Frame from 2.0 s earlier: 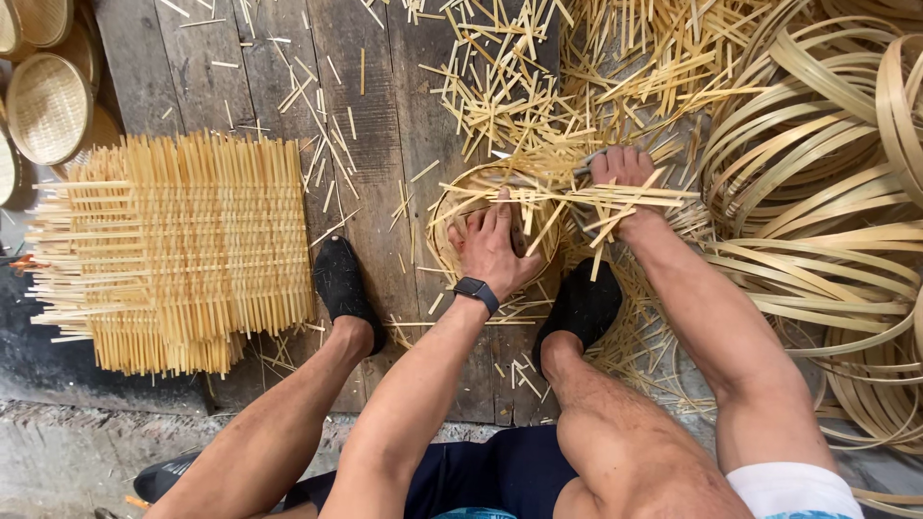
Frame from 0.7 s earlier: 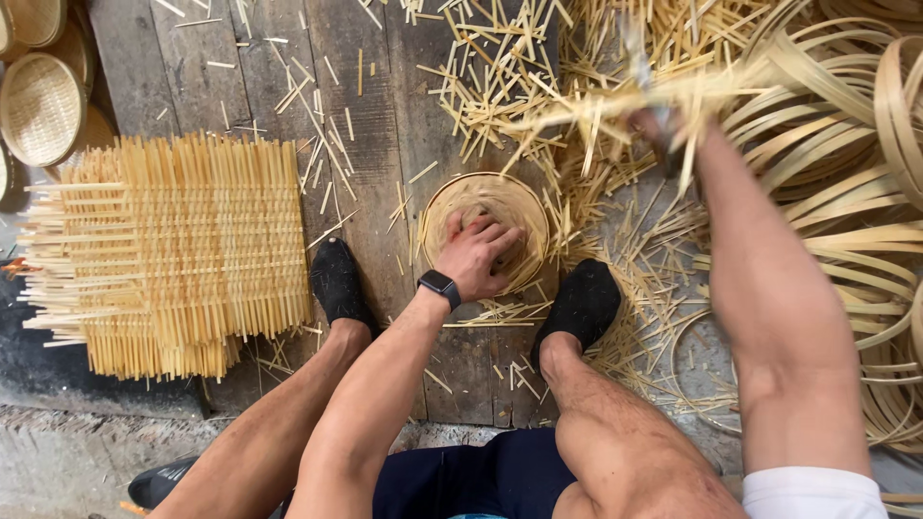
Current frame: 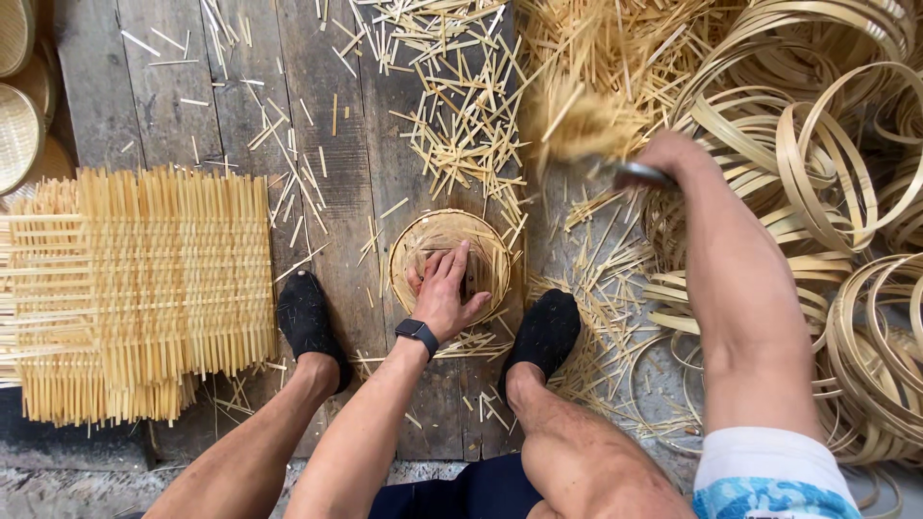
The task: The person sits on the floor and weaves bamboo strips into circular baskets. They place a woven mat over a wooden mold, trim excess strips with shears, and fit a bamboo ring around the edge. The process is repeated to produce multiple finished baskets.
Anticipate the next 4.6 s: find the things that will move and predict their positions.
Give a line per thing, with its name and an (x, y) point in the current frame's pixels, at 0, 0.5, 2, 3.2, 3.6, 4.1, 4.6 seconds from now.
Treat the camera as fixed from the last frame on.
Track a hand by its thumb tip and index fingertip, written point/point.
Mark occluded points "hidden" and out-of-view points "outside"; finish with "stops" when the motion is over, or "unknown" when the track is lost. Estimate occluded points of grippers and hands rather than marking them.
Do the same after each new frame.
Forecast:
metal shears: (635, 173) (575, 226) (586, 233) stops
bundle of bamboo rings: (822, 36) (822, 36) (822, 36) outside (908, 143) outside outside
left hand: (483, 299)/(461, 242) (441, 236)/(416, 207) (507, 135)/(453, 68) (598, 122)/(533, 56) (770, 132)/(744, 95) (902, 491)/outside (757, 393)/(774, 333)
right hand: (614, 190)/(645, 178) (565, 262)/(588, 251) (906, 38)/outside (859, 92)/outside (831, 196)/(861, 200) outside outside

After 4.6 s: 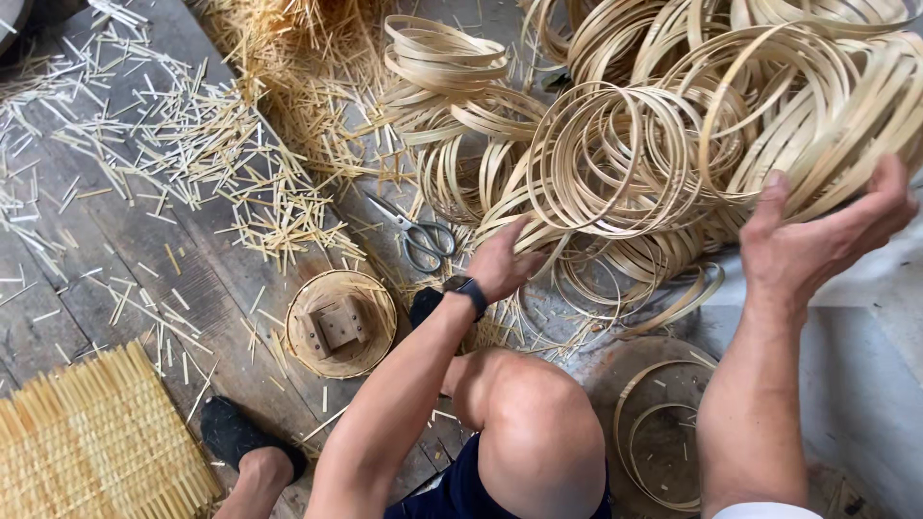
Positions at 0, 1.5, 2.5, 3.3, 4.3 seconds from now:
round wooden mold: (339, 324) (339, 324) (339, 324) (374, 339) (356, 326)
round woven bamboo basket: (340, 324) (340, 324) (340, 324) (370, 338) (347, 326)
bundle of bamboo rings: (834, 127) (627, 84) (627, 84) hidden hidden
bundle of bamboo rings: (444, 61) (455, 28) hidden hidden hidden
left hand: (541, 256)/(526, 212) (274, 333)/(263, 325) (303, 353)/(276, 358) (329, 359)/(325, 359) (359, 371)/(364, 369)
right hand: (778, 187)/(877, 168) (465, 71)/(485, 47) (657, 182)/(673, 148) (399, 302)/(409, 300) (393, 321)/(399, 325)

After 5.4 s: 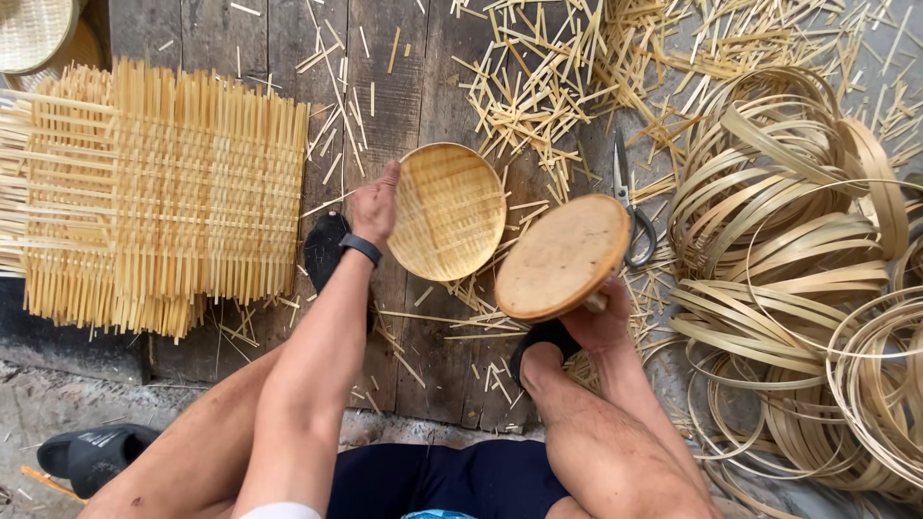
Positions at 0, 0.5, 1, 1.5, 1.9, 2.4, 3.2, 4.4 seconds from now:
round wooden mold: (562, 257) (540, 285) (545, 285) (529, 257) (481, 207) (481, 204) (481, 204) hidden
round woven bamboo basket: (444, 212) (428, 204) outside stops
woven bamboo mat: (202, 185) (202, 185) (202, 185) (202, 185) (202, 185) (201, 185) (322, 183) (502, 211)
left hand: (391, 162)/(388, 205) (499, 221)/(484, 190) (352, 76)/(362, 52) (482, 191)/(489, 195) (368, 188)/(350, 165) (138, 253)/(121, 263) (242, 229)/(251, 191) (479, 287)/(510, 234)
right hand: (606, 279)/(568, 250) (579, 301)/(545, 281) (595, 297)/(557, 283) (576, 259)/(541, 246) (536, 243)/(524, 241) (540, 260)/(533, 256) (597, 273)/(613, 197) (562, 226)/(567, 212)

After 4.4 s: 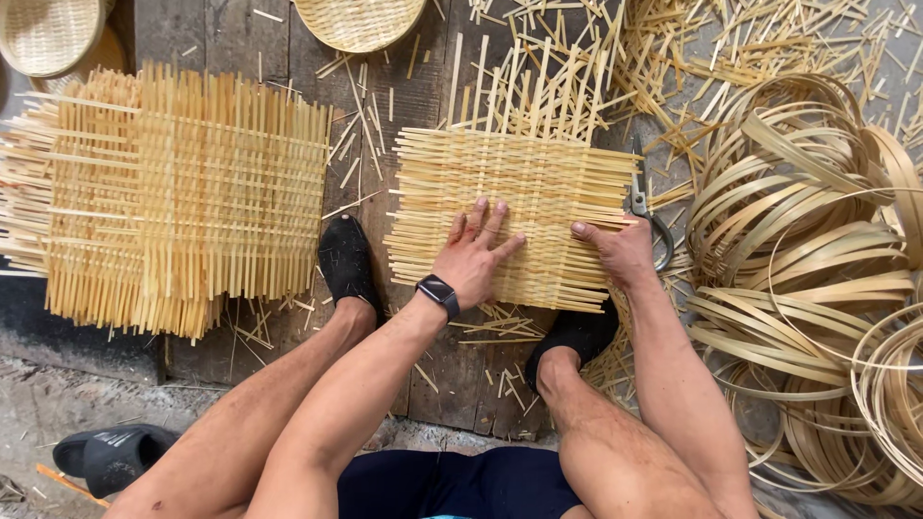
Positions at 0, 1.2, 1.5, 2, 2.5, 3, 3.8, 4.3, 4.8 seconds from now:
woven bamboo mat: (512, 213) (509, 192) (512, 205) stops
single bamboo ring: hidden hidden hidden (748, 351) (555, 340) (523, 243) (511, 204) stops
left hand: (488, 290)/(520, 237) (501, 282)/(527, 227) (532, 263)/(531, 207) (726, 440)/(743, 370) (434, 235)/(438, 273) (414, 204)/(429, 200) (441, 193)/(434, 183) stops
right hand: (573, 229)/(579, 214) (794, 305)/(808, 306) (811, 321)/(817, 321) (817, 377)/(859, 361) (726, 284)/(706, 342) (636, 254)/(646, 233) (583, 206)/(591, 196) stops

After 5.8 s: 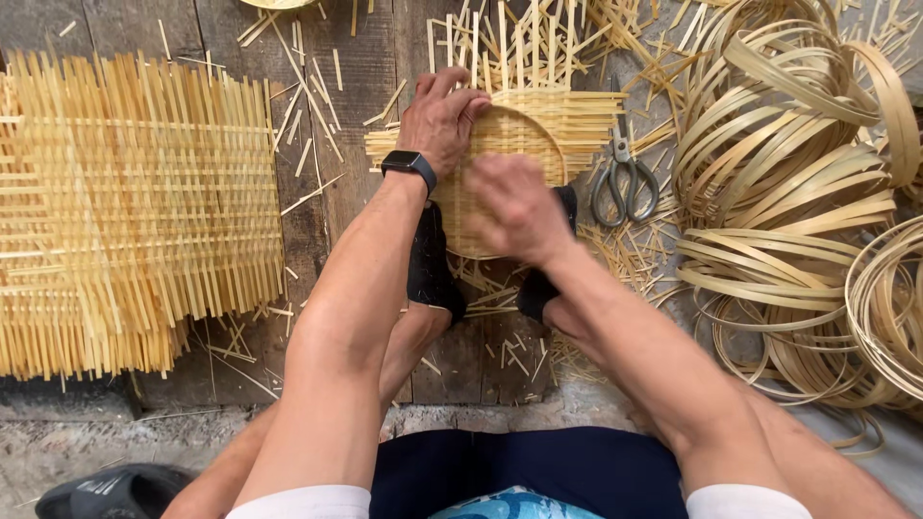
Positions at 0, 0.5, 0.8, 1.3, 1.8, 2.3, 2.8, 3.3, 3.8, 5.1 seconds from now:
metal shears: (622, 173) (622, 173) (622, 173) (622, 173) (622, 173) (622, 173) (622, 173) (622, 173) (625, 221) (592, 214)
round wooden mold: hidden hidden hidden hidden hidden (543, 281) (534, 254) (563, 251) (536, 235) (536, 249)
woven bamboo mat: (498, 170) (487, 184) (490, 195) (468, 194) (553, 213) (543, 285) (535, 258) (564, 251) (539, 239) (533, 252)
single bamboo ring: (498, 179) (487, 187) (490, 192) (465, 197) (546, 218) (541, 287) (534, 258) (563, 253) (535, 238) (533, 249)
left hand: (487, 103)/(481, 104) (478, 101)/(472, 114) (468, 105)/(453, 63) (399, 137)/(402, 140) (538, 188)/(539, 147) (483, 318)/(496, 309) (432, 243)/(430, 235) (562, 246)/(534, 207) (524, 271)/(527, 190) (523, 283)/(553, 204)
right hand: (466, 212)/(467, 173) (512, 107)/(509, 123) (480, 96)/(489, 115) (446, 115)/(489, 143) (744, 223)/(767, 215) (617, 288)/(635, 249) (521, 288)/(496, 247) (576, 261)/(597, 220) (619, 260)/(637, 239) (603, 231)/(632, 219)

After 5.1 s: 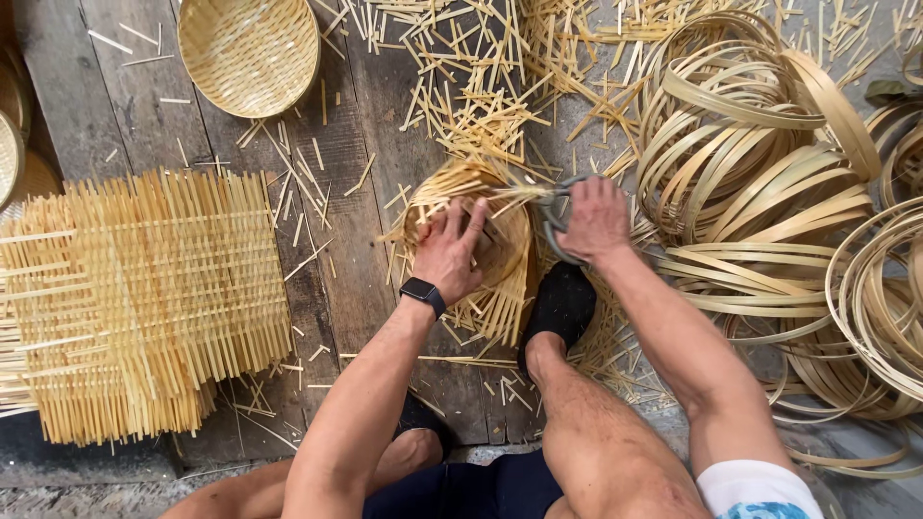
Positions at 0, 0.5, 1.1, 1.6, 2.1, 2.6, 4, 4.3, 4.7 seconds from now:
round wooden mold: (473, 238) (469, 234) (462, 234) (460, 239) (453, 234) (461, 235) (464, 244) stops
woven bamboo mat: (470, 241) (469, 237) (459, 235) (457, 239) (451, 234) (459, 235) (463, 244) stops
bunch of bamboo trimmings: hidden hidden hidden (503, 199) (537, 207) (567, 206) (554, 187) (563, 183) (564, 165)
left hand: (471, 272)/(477, 194) (458, 273)/(497, 209) (485, 263)/(432, 205) (469, 277)/(446, 200) (485, 257)/(407, 205) (480, 271)/(431, 199) (480, 280)/(450, 195) (482, 280)/(446, 197) (467, 287)/(470, 207)
right hand: (558, 215)/(583, 199) (555, 208)/(572, 195) (558, 210)/(576, 202) (566, 201)/(578, 199) (573, 206)/(579, 202) (571, 196)/(585, 200) (581, 184)/(576, 182) (588, 189)/(592, 207) (575, 188)/(585, 205)

